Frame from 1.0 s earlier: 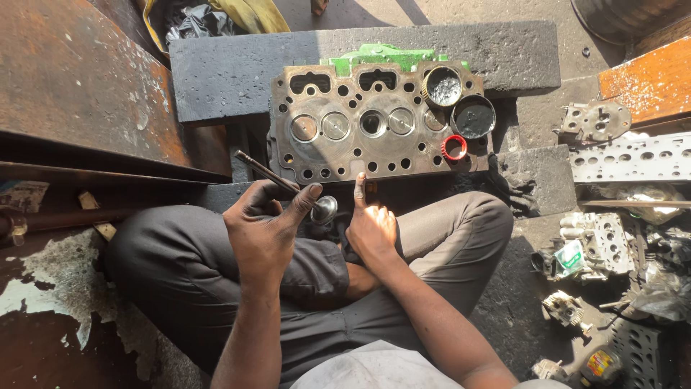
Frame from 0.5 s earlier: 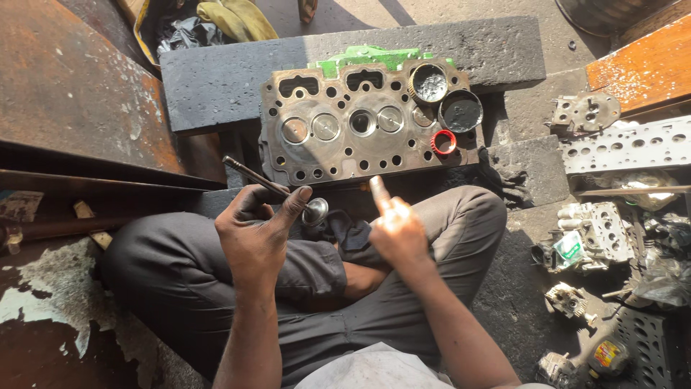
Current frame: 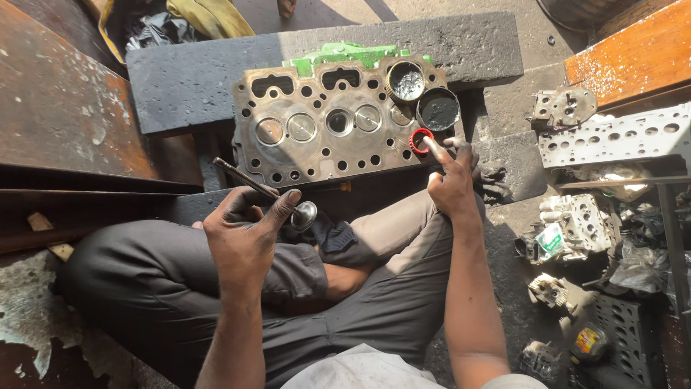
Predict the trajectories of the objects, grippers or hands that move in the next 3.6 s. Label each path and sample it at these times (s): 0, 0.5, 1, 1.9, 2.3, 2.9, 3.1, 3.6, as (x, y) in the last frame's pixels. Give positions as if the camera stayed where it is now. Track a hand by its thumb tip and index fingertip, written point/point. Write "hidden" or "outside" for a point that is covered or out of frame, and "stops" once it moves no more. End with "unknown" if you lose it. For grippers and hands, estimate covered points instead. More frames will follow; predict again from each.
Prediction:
metal engine valve: (270, 194) (275, 195) (273, 191) (300, 202) (302, 199) (275, 191) (249, 187) (249, 188)
left hand: (295, 196)/(279, 199) (301, 197)/(284, 202) (296, 200)/(288, 188) (316, 214)/(317, 198) (317, 210)/(313, 198) (289, 200)/(288, 186) (269, 191)/(261, 178) (267, 193)/(261, 180)
right hand: (439, 179)/(426, 144) (438, 180)/(424, 143) (403, 203)/(408, 153) (376, 258)/(346, 202) (377, 255)/(341, 203) (350, 234)/(324, 206) (315, 241)/(308, 215) (317, 239)/(317, 228)

